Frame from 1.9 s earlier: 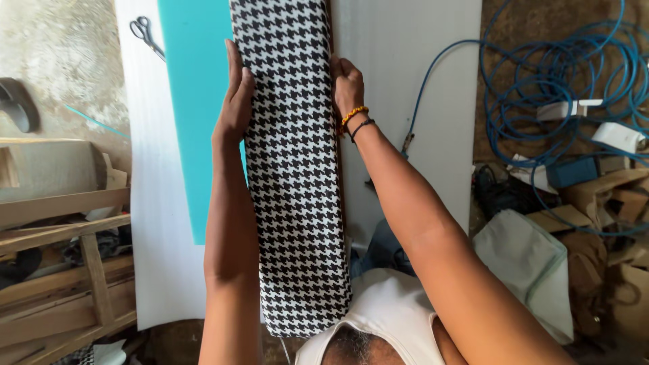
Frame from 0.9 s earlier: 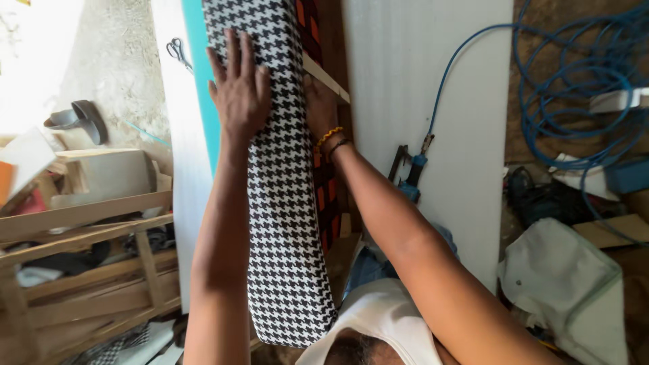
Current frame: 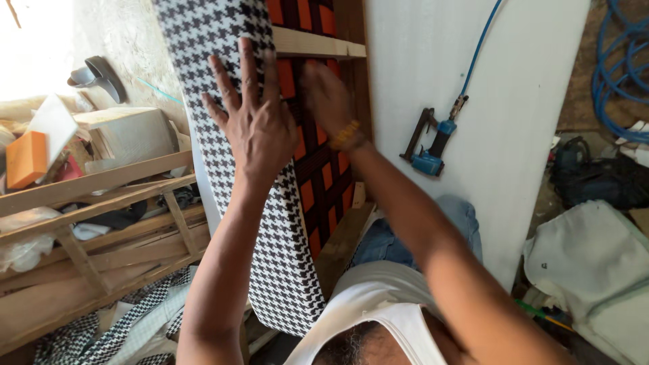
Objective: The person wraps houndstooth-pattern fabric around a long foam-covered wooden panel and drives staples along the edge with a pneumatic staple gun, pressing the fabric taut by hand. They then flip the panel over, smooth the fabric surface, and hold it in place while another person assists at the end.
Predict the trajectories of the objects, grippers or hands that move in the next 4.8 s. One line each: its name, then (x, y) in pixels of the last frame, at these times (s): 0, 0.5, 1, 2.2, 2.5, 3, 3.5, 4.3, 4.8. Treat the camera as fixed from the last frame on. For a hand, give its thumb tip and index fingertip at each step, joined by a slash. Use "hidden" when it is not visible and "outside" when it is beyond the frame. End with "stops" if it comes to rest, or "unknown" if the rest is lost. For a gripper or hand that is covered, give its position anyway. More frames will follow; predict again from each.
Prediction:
houndstooth fabric-covered wooden panel: (253, 157) (252, 154) (243, 163) (243, 171) (244, 173) (250, 178) (260, 197) (281, 139) (301, 162)
blue pneumatic staple gun: (431, 145) (424, 144) (412, 158) (324, 100) (327, 118) (401, 134) (441, 165) stops
left hand: (278, 107)/(270, 49) (269, 114)/(242, 57) (262, 126)/(232, 59) (270, 116)/(239, 59) (264, 131)/(239, 55) (261, 122)/(238, 52) (294, 104)/(269, 67) (312, 49)/(259, 5) (220, 79)/(208, 48)
right hand: (309, 73)/(305, 79) (423, 141)/(424, 139) (412, 169)/(406, 154) (324, 127)/(321, 107) (331, 143)/(329, 119) (403, 156)/(401, 140) (394, 165)/(403, 163) (338, 91)/(332, 102) (322, 92)/(334, 112)

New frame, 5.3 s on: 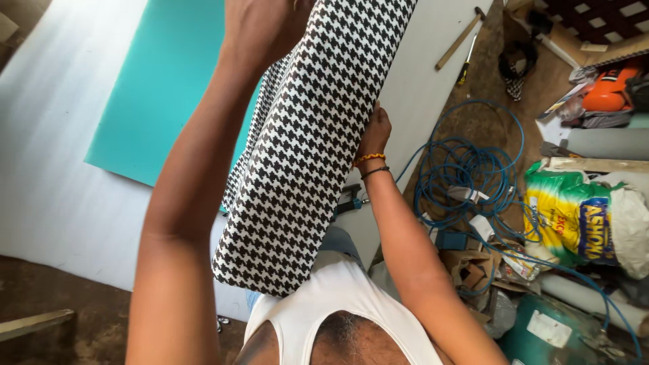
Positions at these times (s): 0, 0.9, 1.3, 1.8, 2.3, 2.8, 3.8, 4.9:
houndstooth fabric-covered wooden panel: (316, 137) (291, 136) (284, 109) (298, 115) (316, 111) (324, 115) (318, 131) (313, 138)
blue pneumatic staple gun: (348, 202) (348, 202) (348, 202) (348, 202) (347, 200) (341, 201) (340, 148) (338, 202)
right hand: (380, 94)/(363, 101) (345, 101)/(334, 101) (332, 97)/(317, 109) (327, 103)/(313, 106) (339, 202)/(338, 201) (340, 204)/(338, 203) (338, 164)/(343, 140) (337, 205)/(338, 197)

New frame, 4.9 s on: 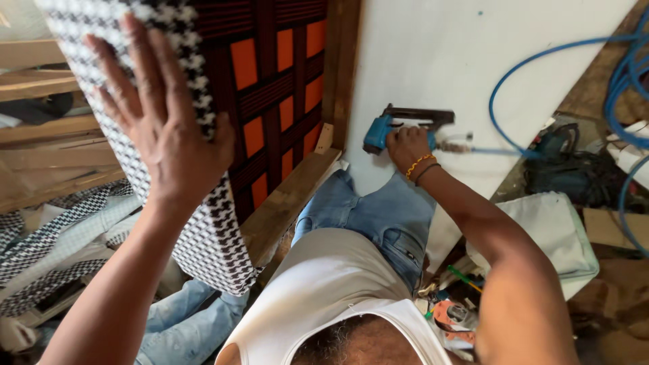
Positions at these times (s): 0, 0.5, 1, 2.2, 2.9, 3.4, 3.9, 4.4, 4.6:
houndstooth fabric-covered wooden panel: (177, 142) (172, 157) (205, 174) (268, 133) (249, 137) (235, 118) (214, 133) (191, 154) (190, 118)
left hand: (203, 116)/(156, 46) (230, 113)/(172, 46) (113, 122)/(83, 64) (175, 113)/(175, 61) (146, 99)/(144, 41) (97, 100)/(34, 52) (193, 96)/(168, 47) (196, 154)/(201, 112) (19, 33)/outside
right hand: (392, 140)/(392, 128) (398, 142)/(398, 135) (276, 116)/(276, 111) (353, 104)/(346, 110) (319, 106)/(314, 103) (287, 104)/(284, 100) (263, 116)/(268, 122) (254, 125)/(255, 117) (254, 118)/(257, 123)

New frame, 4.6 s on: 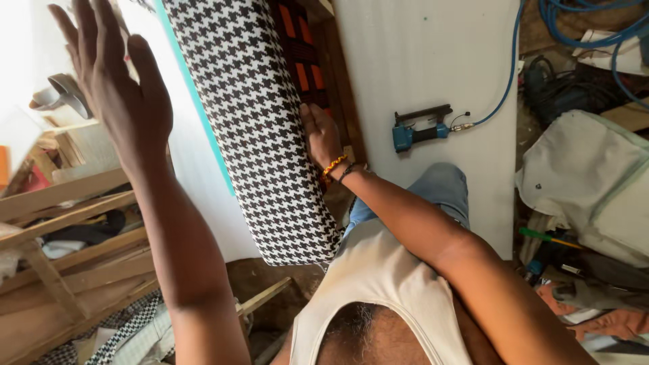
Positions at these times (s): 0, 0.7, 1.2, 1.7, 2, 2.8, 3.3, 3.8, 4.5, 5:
houndstooth fabric-covered wooden panel: (256, 127) (256, 126) (246, 96) (244, 80) (244, 79) (274, 124) (293, 143) (294, 145) (270, 122) (260, 134)
left hand: (164, 59)/(147, 21) (287, 106)/(273, 62) (292, 106)/(281, 69) (287, 108)/(286, 64) (290, 100)/(286, 62) (347, 110)/(326, 64) (377, 261)/(378, 234) (311, 235)/(306, 228) (216, 30)/outside (277, 91)/(257, 35)
right hand: (304, 107)/(304, 121) (297, 117)/(293, 129) (295, 106)/(291, 118) (287, 68)/(275, 88) (291, 66)/(272, 73) (287, 45)/(270, 35) (282, 8)/outside (287, 5)/outside (277, 21)/(265, 20) (269, 28)/(259, 57)

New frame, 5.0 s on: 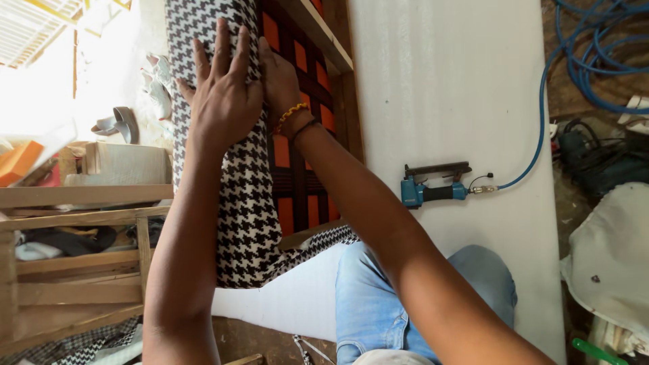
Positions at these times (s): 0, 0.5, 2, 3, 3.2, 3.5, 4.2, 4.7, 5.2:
houndstooth fabric-covered wooden panel: (233, 137) (232, 149) (226, 158) (228, 155) (235, 158) (240, 161) (266, 166) (274, 176) (275, 173)
blue pneumatic staple gun: (432, 186) (432, 186) (313, 81) (336, 100) (387, 156) (419, 211) (427, 213) stops
left hand: (254, 86)/(242, 28) (254, 100)/(237, 34) (260, 113)/(233, 35) (270, 115)/(237, 33) (281, 98)/(244, 31) (265, 61)/(240, 22) (188, 177)/(221, 137) (172, 164)/(203, 120) (177, 146)/(198, 110)
right hand: (262, 33)/(253, 66) (422, 208)/(432, 194) (317, 114)/(319, 113) (343, 131)/(345, 101) (395, 177)/(393, 155) (417, 218)/(410, 208) (290, 100)/(295, 107) (295, 77)/(309, 103) (296, 87)/(311, 108)

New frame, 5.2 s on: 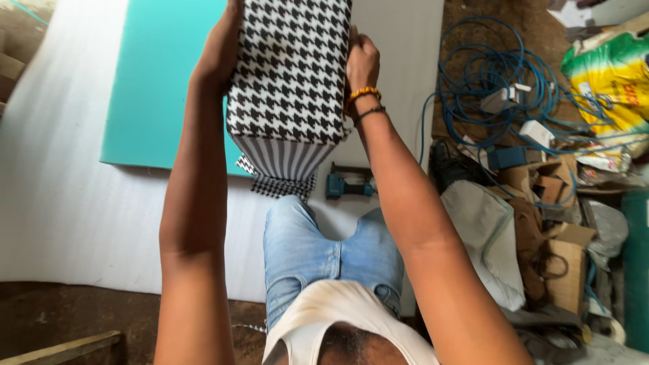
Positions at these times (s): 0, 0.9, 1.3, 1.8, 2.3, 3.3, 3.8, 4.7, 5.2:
houndstooth fabric-covered wooden panel: (292, 79) (285, 69) (281, 64) (271, 55) (275, 59) (270, 55) (282, 51) (271, 52) (272, 53)
blue pneumatic staple gun: (348, 182) (348, 182) (348, 182) (348, 182) (348, 182) (348, 182) (349, 185) (348, 52) (332, 68)
left hand: outside outside (359, 37)/(354, 6) outside (325, 45)/(322, 17) (310, 44)/outside (311, 58)/(322, 12) (295, 69)/(318, 3) (295, 77)/(321, 2)
right hand: (353, 9)/(341, 37) (347, 25)/(328, 31) (343, 32)/(324, 21) (334, 28)/(308, 40) (330, 27)/(305, 11) (312, 63)/(299, 72) (344, 188)/(344, 185) (342, 80)/(339, 66) (332, 96)/(328, 82)

